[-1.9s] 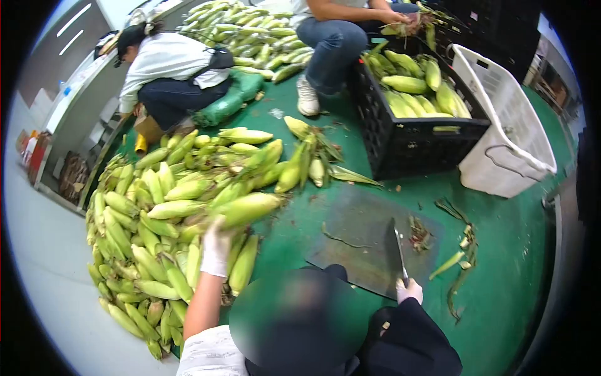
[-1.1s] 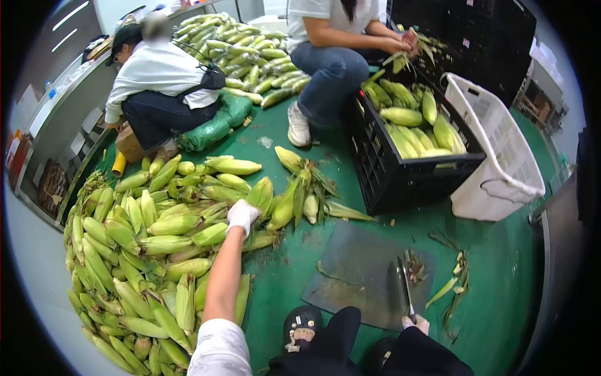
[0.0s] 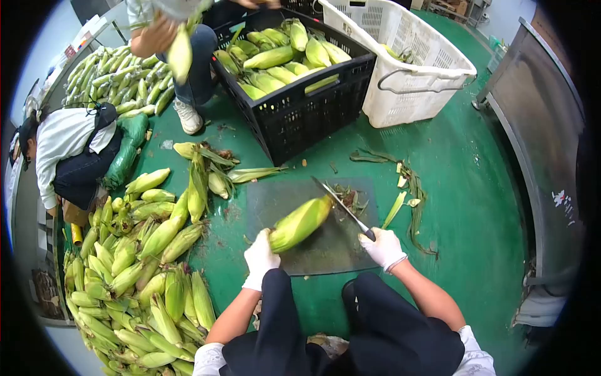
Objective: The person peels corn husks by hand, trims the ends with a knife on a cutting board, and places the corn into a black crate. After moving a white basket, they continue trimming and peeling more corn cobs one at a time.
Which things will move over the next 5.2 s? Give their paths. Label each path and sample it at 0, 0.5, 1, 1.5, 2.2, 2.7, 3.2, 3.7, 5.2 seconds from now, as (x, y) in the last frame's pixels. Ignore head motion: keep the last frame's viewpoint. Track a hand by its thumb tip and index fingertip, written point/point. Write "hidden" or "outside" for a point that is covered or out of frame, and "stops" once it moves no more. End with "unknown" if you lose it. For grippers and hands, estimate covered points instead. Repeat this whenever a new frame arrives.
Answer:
steel cleaver: (340, 205) (337, 213) (375, 190) (382, 156) (328, 217) (317, 209) (317, 209) (321, 218) (269, 250)
green corn cob with pink silk: (300, 224) (304, 233) (301, 224) (317, 211) (286, 228) (300, 237) (303, 243) (217, 249) hidden
green corn cob: (197, 194) (197, 194) (197, 194) (197, 194) (197, 194) (197, 194) (197, 194) (197, 194) (276, 221)
left hand: (270, 247)/(270, 231) (286, 260)/(275, 245) (337, 255)/(328, 242) (307, 232)/(300, 211) (295, 254)/(295, 231) (295, 245)/(276, 224) (280, 234)/(284, 227) (181, 259)/(184, 253) (271, 248)/(263, 235)
right hand: (360, 238)/(370, 242) (357, 238)/(370, 237) (383, 229)/(387, 236) (385, 205)/(389, 213) (345, 252)/(356, 241) (304, 225)/(300, 221) (327, 232)/(323, 222) (338, 237)/(343, 215) (311, 271)/(321, 262)

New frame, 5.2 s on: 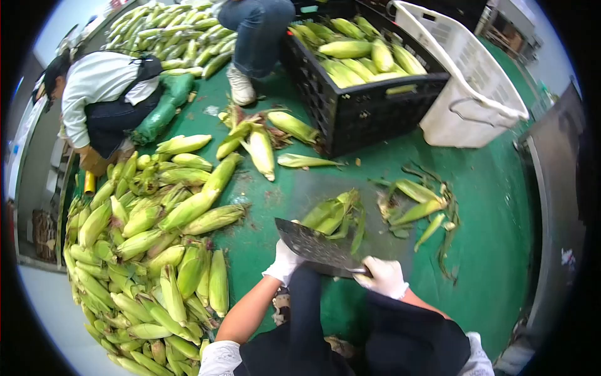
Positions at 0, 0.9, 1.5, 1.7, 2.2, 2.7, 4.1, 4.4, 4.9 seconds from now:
steel cleaver: (317, 247) (371, 231) (372, 231) (393, 214) (390, 229) (362, 230) (403, 205) (381, 228) (413, 209)
green corn cob: (322, 217) (336, 232) (336, 236) (339, 221) (321, 226) (320, 235) (349, 238) (344, 241) (142, 237)
left hand: (313, 243)/(307, 228) (336, 251)/(325, 228) (358, 233)/(343, 217) (337, 214)/(328, 199) (298, 215)/(296, 216) (300, 234)/(295, 232) (349, 253)/(337, 246) (349, 256)/(338, 254) (145, 247)/(129, 234)
right hand: (356, 276)/(368, 270) (375, 259)/(384, 263) (374, 257)/(376, 267) (392, 248)/(395, 255) (386, 255)/(386, 267) (369, 264)/(373, 271) (401, 238)/(402, 248) (382, 257)/(387, 264) (413, 243)/(415, 251)

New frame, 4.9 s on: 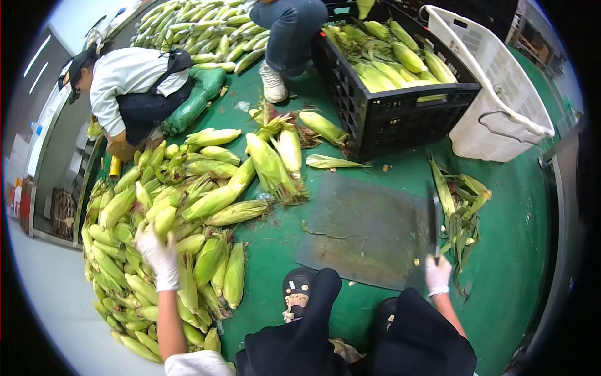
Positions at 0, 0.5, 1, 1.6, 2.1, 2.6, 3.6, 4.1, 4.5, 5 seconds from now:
steel cleaver: (435, 221) (401, 241) (415, 216) (428, 215) (429, 199) (426, 208) (446, 182) (482, 221) (444, 235) (460, 228)
gray cutting board: (364, 232) (364, 232) (364, 232) (364, 232) (364, 232) (364, 232) (364, 232) (364, 232) (366, 235) (382, 222)
green corn cob: (163, 224) (178, 241) stops
green corn cob: (268, 164) (274, 167) (362, 244) (363, 237) (383, 217) (379, 235) (299, 242) (161, 244) (161, 244) hidden
bunch of husk scraps: (460, 209) (460, 209) (460, 209) (460, 209) (460, 209) (460, 209) (460, 209) (460, 209) (460, 209) (504, 223)
left hand: (166, 234)/(151, 220) (289, 183)/(283, 180) (327, 252)/(331, 239) (376, 283)/(356, 255) (366, 227)/(374, 209) (369, 256)/(363, 232) (276, 232)/(288, 222) (275, 228)/(259, 215) (315, 230)/(298, 231) (337, 227)/(337, 213)
right hand: (430, 256)/(431, 264) (407, 280)/(411, 288) (413, 260)/(418, 267) (423, 259)/(424, 264) (422, 245)/(424, 252) (417, 252)/(416, 261) (439, 236)/(444, 233) (464, 243)/(472, 248) (425, 271)/(431, 272) (449, 262)/(452, 261)

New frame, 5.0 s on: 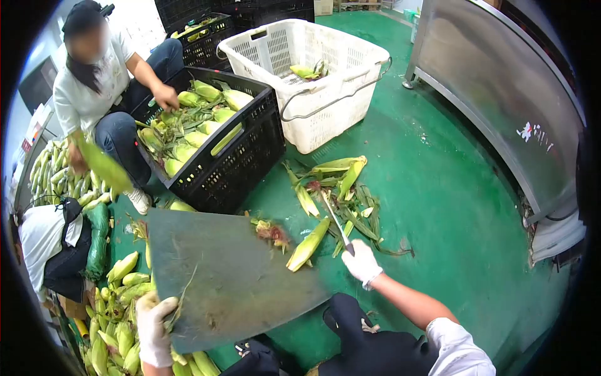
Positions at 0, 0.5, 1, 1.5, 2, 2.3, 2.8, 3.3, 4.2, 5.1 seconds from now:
steel cleaver: (333, 218) (309, 224) (375, 197) (340, 202) (383, 178) (357, 200) (361, 209) (326, 212) (317, 182) (308, 190)
gray cutting board: (230, 274) (169, 305) (193, 300) (222, 278) (312, 219) (302, 234) (308, 250) (283, 261) (299, 250) (279, 263)
green corn cob: hidden hidden hidden hidden (232, 264) (216, 292) (195, 319) stops
long green corn cob: (185, 232) (185, 232) (185, 232) (185, 232) (185, 232) (185, 232) (185, 232) (185, 232) (180, 226) (210, 268)
bunch of husk scraps: (343, 197) (317, 216) (274, 317) stops
left hand: (173, 304)/(172, 294) (106, 323)/(105, 320) (134, 326)/(134, 323) (173, 315)/(172, 311) (256, 264)/(254, 261) (222, 301)/(210, 295) (202, 293)/(180, 283) (239, 292)/(220, 286) (197, 230)/(179, 237) (216, 281)/(210, 274)
right hand: (345, 252)/(351, 248) (327, 254)/(330, 249) (372, 226)/(379, 222) (341, 235)/(344, 236) (380, 205)/(384, 203) (357, 232)/(362, 230) (365, 243)/(371, 241) (342, 241)/(344, 233) (326, 210)/(330, 204) (316, 231)/(322, 227)

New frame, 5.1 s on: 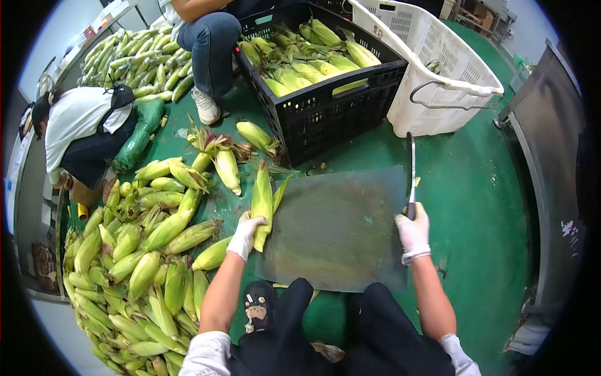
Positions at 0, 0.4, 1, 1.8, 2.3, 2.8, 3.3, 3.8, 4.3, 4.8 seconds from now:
steel cleaver: (411, 174) (416, 184) (397, 200) (358, 191) (400, 188) (376, 225) (383, 229) (384, 231) (343, 242) (330, 237)
gray cutting board: (333, 228) (349, 225) (334, 233) stops
long green corn cob: (262, 205) (292, 200) (326, 221) (329, 238) (321, 228) (286, 234) (112, 246) (148, 276) stops
pale-husked red corn cob: (227, 170) (227, 170) (227, 170) (227, 170) (227, 170) (227, 170) (227, 170) (231, 163) (300, 246) (292, 245)
left hand: (266, 221)/(261, 212) (298, 226)/(282, 210) (322, 244)/(318, 231) (318, 251)/(319, 232) (319, 225)/(312, 218) (271, 239)/(268, 226) (122, 252)/(100, 238) (245, 169)/(241, 169) (294, 264)/(274, 240) (303, 247)/(297, 235)
right hand: (400, 216)/(407, 214) (408, 208)/(419, 206) (395, 247)/(403, 245) (370, 249)/(378, 250) (401, 244)/(398, 252) (380, 259)/(383, 265) (386, 264)/(390, 265) (386, 265)/(395, 265) (354, 275)/(363, 276) (337, 273)/(345, 279)

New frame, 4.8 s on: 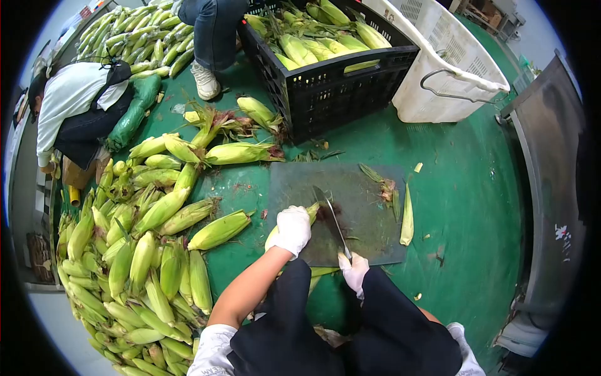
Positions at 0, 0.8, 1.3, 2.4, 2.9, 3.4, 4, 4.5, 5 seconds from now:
steel cleaver: (332, 219) (358, 213) (362, 197) stops
pale-husked red corn cob: (293, 226) (305, 218) (303, 232) (280, 247) (249, 294) (251, 240) (274, 232) (286, 226) (292, 233)
left hand: (305, 229)/(299, 216) (277, 214)/(281, 211) (296, 232)/(303, 225) (245, 228)/(231, 190) (273, 317)/(253, 263) (277, 265)/(242, 231) (284, 241)/(269, 209) (244, 215)/(244, 203) (254, 236)/(249, 218)
right hand: (339, 256)/(346, 262) (362, 248)/(367, 255) (316, 235)/(316, 220) (304, 280)/(302, 257) (277, 267)/(282, 253) (258, 219)/(273, 212) (290, 230)/(279, 223) (326, 238)/(319, 225) (339, 236)/(326, 224)

